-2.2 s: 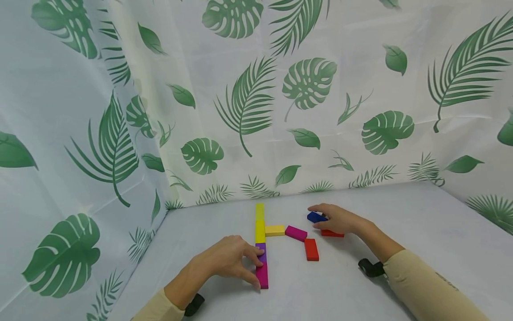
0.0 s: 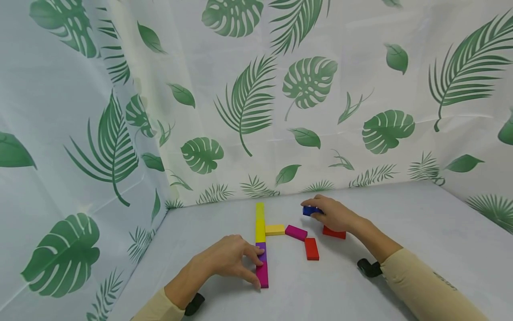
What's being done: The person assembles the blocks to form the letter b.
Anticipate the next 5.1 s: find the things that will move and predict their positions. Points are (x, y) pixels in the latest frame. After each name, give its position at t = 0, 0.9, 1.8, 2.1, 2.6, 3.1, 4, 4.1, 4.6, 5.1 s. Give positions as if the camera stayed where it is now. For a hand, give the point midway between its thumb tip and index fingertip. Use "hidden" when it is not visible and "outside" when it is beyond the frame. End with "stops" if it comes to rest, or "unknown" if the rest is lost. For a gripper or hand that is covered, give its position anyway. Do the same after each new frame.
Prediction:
blue block: (312, 211) (303, 221) (301, 237) (301, 246) (301, 257) (302, 262) (304, 269) stops
right hand: (314, 211) (304, 224) (303, 239) (303, 247) (302, 257) (302, 263) (303, 268) stops

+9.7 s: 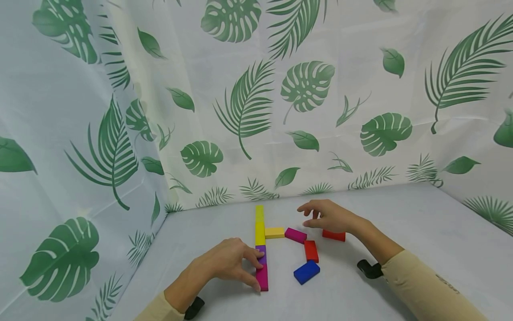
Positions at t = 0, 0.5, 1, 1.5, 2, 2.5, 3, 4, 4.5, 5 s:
red block: (333, 235) (333, 235) (333, 235) (333, 235) (333, 235) (333, 234) (323, 223) (305, 223) (299, 228) (293, 235)
right hand: (309, 218) (309, 219) (316, 222) (328, 232) (333, 234) (336, 235) (325, 226) (307, 225) (301, 230) (296, 233)

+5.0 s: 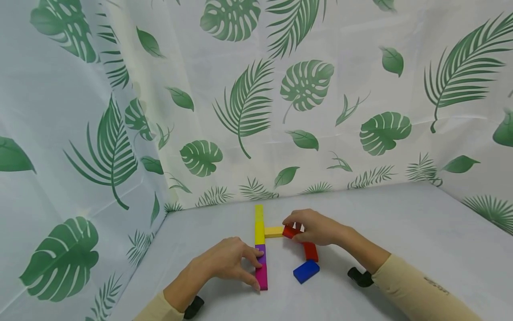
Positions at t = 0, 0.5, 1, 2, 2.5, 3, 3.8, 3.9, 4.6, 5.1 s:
red block: (293, 234) (289, 239) (285, 244) (278, 260) (278, 267) (280, 273) stops
right hand: (295, 232) (292, 238) (289, 243) (281, 260) (280, 267) (280, 270) stops

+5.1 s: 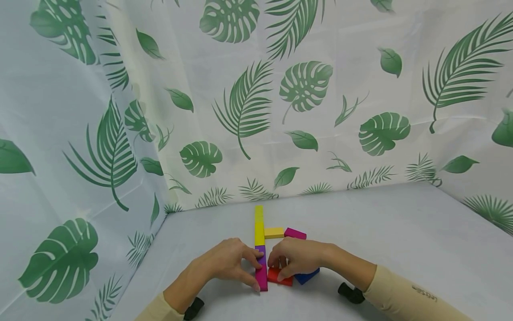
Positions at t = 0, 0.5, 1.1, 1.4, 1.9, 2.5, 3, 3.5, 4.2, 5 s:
right hand: (280, 274) (280, 275) (281, 276) (281, 277) (280, 276) (288, 266) (310, 271) (310, 274) (309, 274) (298, 245)

